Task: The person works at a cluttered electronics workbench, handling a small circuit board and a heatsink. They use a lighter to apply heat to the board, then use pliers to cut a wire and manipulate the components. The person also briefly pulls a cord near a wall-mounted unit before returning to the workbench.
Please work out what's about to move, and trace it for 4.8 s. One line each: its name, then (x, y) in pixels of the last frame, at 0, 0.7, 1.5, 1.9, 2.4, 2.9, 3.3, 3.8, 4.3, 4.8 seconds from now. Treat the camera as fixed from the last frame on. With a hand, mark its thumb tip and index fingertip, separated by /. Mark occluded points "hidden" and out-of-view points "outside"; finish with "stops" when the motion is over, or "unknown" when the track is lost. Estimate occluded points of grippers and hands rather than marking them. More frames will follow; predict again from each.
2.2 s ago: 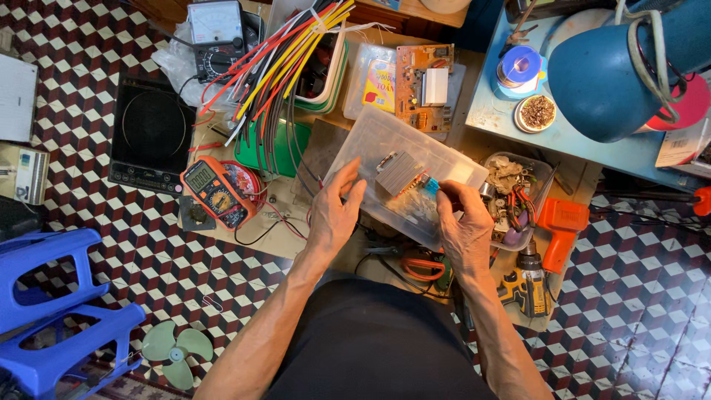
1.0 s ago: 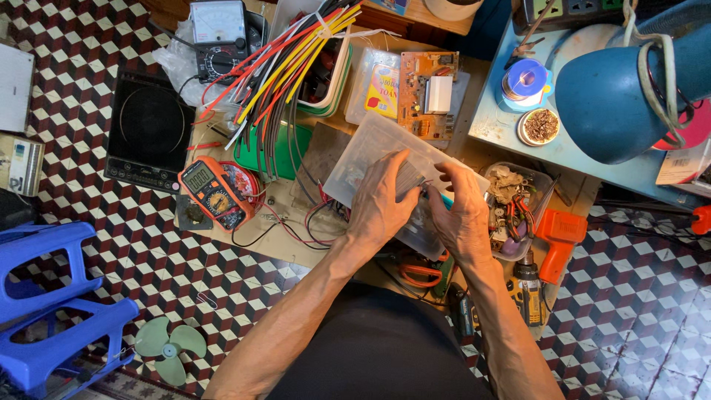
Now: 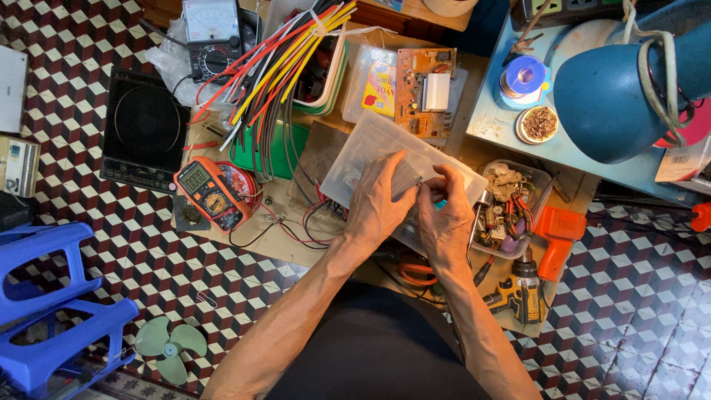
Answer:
left hand: (414, 190)/(400, 150) (428, 200)/(407, 150) (415, 185)/(408, 154) (417, 193)/(407, 151) (369, 186)/(365, 162) (384, 210)/(385, 175) (382, 211)/(390, 179) (384, 211)/(390, 179) (388, 211)/(390, 178) (387, 213)/(385, 184)
right hand: (423, 187)/(437, 167) (464, 215)/(454, 214) (432, 218)/(425, 218) (433, 219)/(426, 218) (435, 216)/(426, 215) (416, 215)/(419, 206) (407, 209)/(420, 198) (401, 206)/(411, 198) stops

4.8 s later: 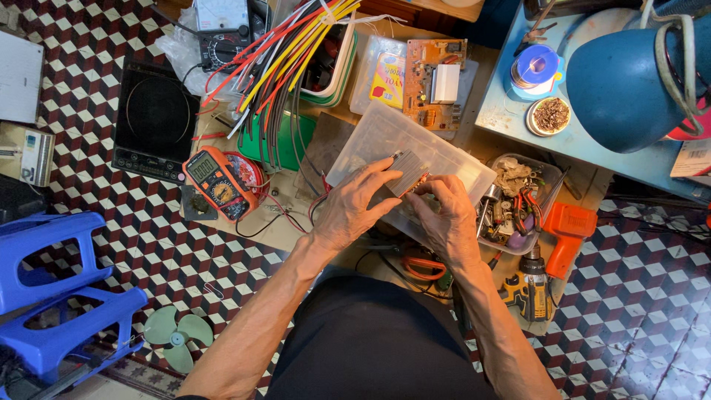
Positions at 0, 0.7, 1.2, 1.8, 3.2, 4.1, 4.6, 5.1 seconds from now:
left hand: (396, 205)/(395, 174) (403, 205)/(398, 195) (395, 204)/(392, 182) (398, 202)/(393, 176) (412, 191)/(392, 150) (402, 195)/(388, 152) stops
right hand: (408, 199)/(418, 192) (409, 199)/(417, 193) (409, 200)/(417, 191) (409, 198)/(416, 192) (421, 200)/(419, 195) (428, 203)/(426, 200) (428, 203)/(425, 198) (410, 194)/(414, 190)

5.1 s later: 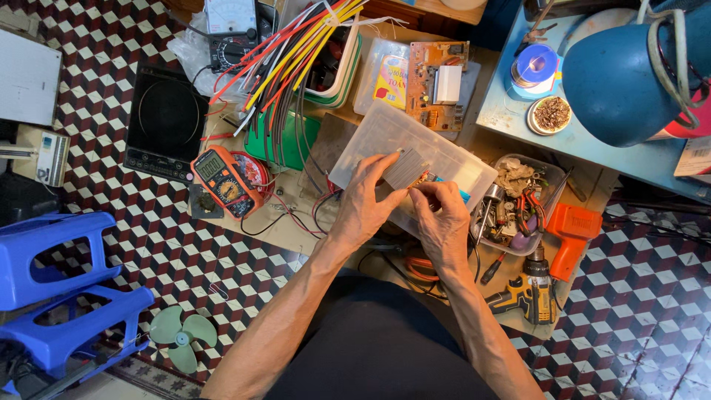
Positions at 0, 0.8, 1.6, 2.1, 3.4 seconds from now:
blue lighter: (453, 190) (453, 190) (453, 190) (453, 190) (415, 257)
left hand: (404, 192)/(394, 153) (406, 194)/(393, 156) (405, 194)/(393, 155) (406, 193)/(393, 154) (381, 201)/(391, 159)
right hand: (413, 193)/(417, 189) (412, 191)/(418, 187) (421, 204)/(419, 189) (417, 205)/(414, 185) (424, 244)/(420, 229)

